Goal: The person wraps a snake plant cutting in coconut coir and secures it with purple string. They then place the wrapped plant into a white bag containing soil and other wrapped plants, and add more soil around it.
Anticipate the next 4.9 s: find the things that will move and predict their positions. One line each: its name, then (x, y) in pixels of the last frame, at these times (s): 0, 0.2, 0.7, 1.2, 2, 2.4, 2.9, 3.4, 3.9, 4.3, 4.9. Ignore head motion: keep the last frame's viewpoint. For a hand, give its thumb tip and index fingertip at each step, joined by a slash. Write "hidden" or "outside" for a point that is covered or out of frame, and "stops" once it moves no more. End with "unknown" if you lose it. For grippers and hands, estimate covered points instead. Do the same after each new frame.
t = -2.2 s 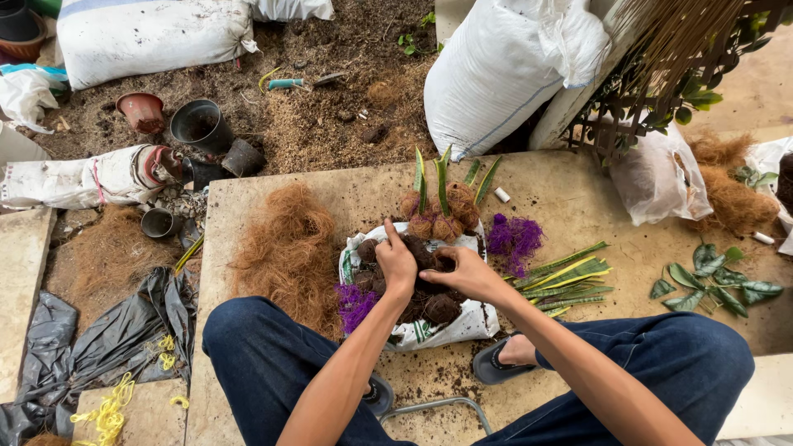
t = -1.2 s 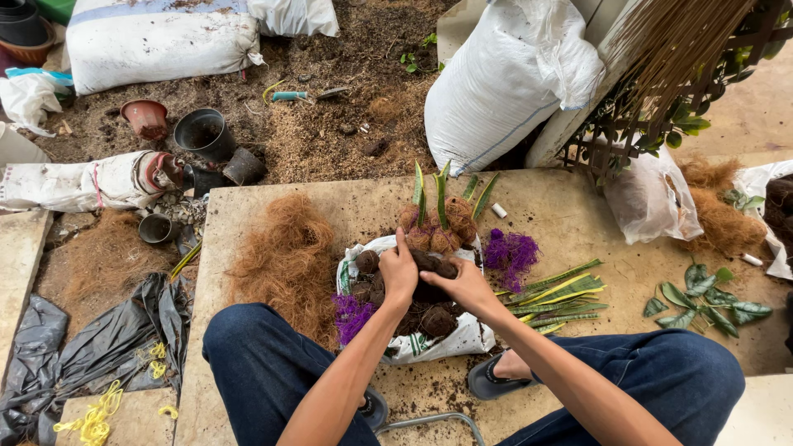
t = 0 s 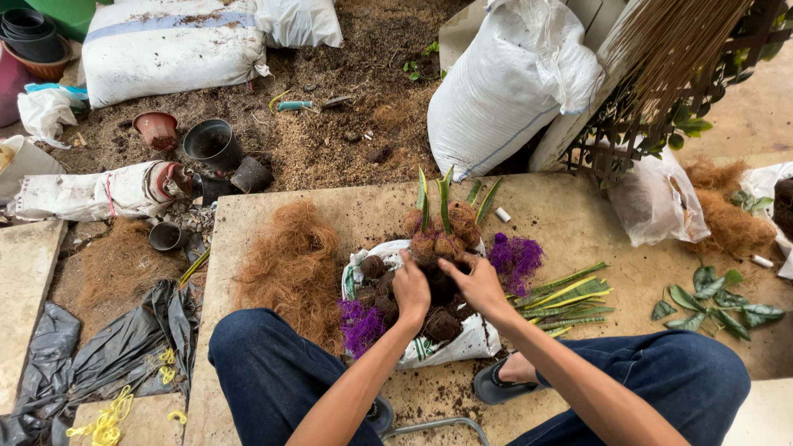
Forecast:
dark soil ball: (441, 278) (441, 280) (432, 264) (434, 275) (430, 273) (438, 276) (439, 279) (439, 280) (445, 278) (444, 282) (430, 280)
left hand: (402, 247)/(420, 283) (412, 242)/(424, 277) (401, 241)/(416, 271) (402, 234)/(416, 267) (391, 233)/(407, 259) (412, 228)/(411, 269) (406, 240)/(417, 279) (408, 238)/(419, 276) (408, 236)/(421, 279) (421, 238)/(424, 277) (391, 244)/(410, 255)
right hand: (442, 262)/(443, 268) (440, 263)/(447, 268) (438, 264)/(437, 277) (431, 271)/(445, 257) (422, 289)/(428, 282) (428, 291)/(435, 294) (435, 272)/(441, 281) (443, 267)/(444, 286) (438, 278)/(442, 292) (436, 281)/(441, 294) (437, 273)/(439, 275)

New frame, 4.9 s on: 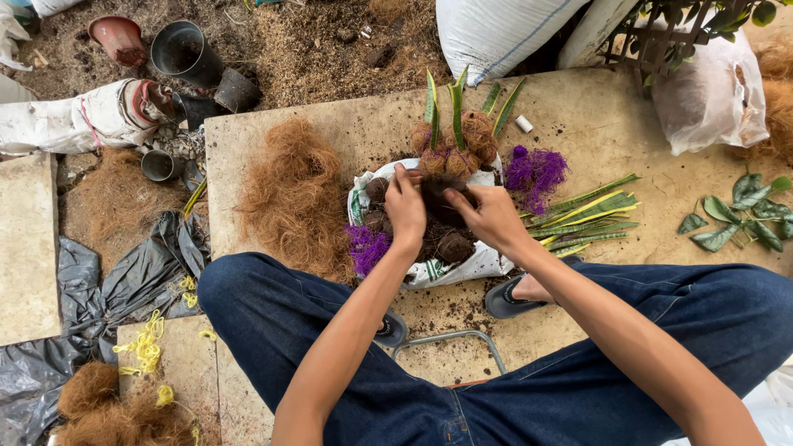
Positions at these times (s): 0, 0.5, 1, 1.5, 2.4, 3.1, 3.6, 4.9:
dark soil ball: (441, 202) (430, 205) (423, 228) (434, 232) (424, 216) (483, 231) (487, 254) (479, 257)
left hand: (398, 164)/(419, 175) (399, 179)/(440, 177) (404, 205)/(434, 196) (408, 198)/(447, 202) (405, 193)/(414, 190) (474, 211)/(477, 213) (480, 232)/(481, 235) (477, 238)/(472, 241)
right hand: (449, 195)/(451, 196) (446, 203)/(439, 162) (415, 224)/(408, 183) (429, 197)/(425, 178) (466, 175)/(456, 176) (532, 207)/(526, 215) (530, 231)/(542, 239) (549, 225)/(554, 229)

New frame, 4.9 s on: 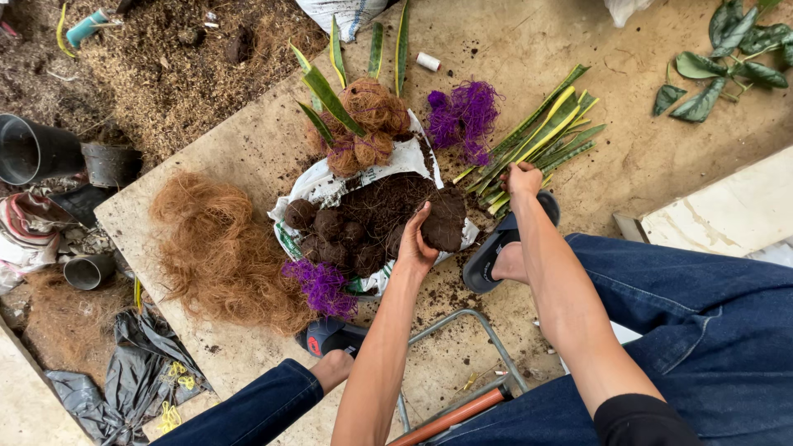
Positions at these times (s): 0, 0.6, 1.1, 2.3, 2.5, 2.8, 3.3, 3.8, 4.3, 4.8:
dark soil ball: (444, 219) (452, 220) (425, 209) (376, 226) (371, 222) (385, 219) (380, 227) (382, 227) (380, 229) (376, 234)
yellow-edged snake plant cutting: (545, 130) (584, 122) (460, 95) (275, 174) (262, 193) (280, 170) (268, 174) (270, 162) (258, 158) (243, 169)
left hand: (431, 204)/(433, 202) (440, 199)/(443, 196) (399, 178)/(420, 171) (368, 208)/(367, 185) (351, 204)/(359, 180) (366, 215)/(369, 185) (370, 222)/(368, 190) (372, 218)/(360, 185) (363, 219)/(353, 182) (341, 218)/(350, 180)
right hand: (509, 150)/(517, 150) (534, 140)/(559, 131) (459, 123)/(462, 119) (355, 178)/(350, 161) (383, 127)/(355, 164) (381, 139)/(365, 182) (370, 159)/(360, 191) (374, 158)/(386, 201) (381, 156)/(369, 179) (363, 168)/(361, 170)

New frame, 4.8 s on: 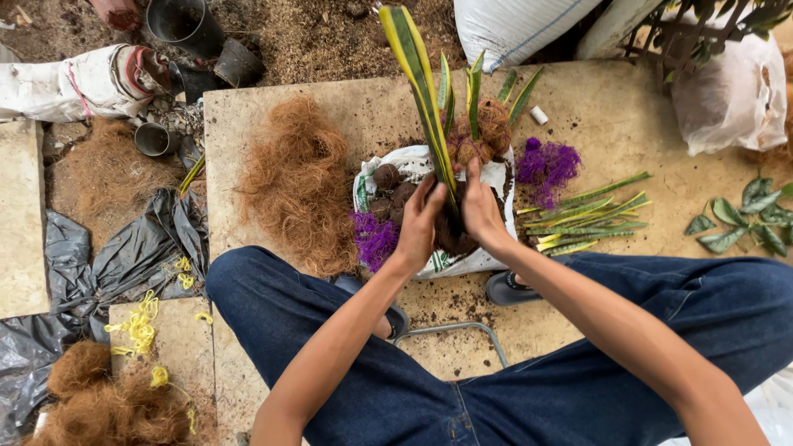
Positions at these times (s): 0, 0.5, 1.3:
dark soil ball: (451, 222) (447, 223) (432, 210)
yellow-edged snake plant cutting: (425, 105) (403, 123) (368, 107)
left hand: (444, 190)/(451, 170) (422, 193)/(443, 200) (409, 165)/(429, 182)
right hand: (476, 161)/(453, 170) (458, 179)/(447, 222) (452, 160)/(432, 179)

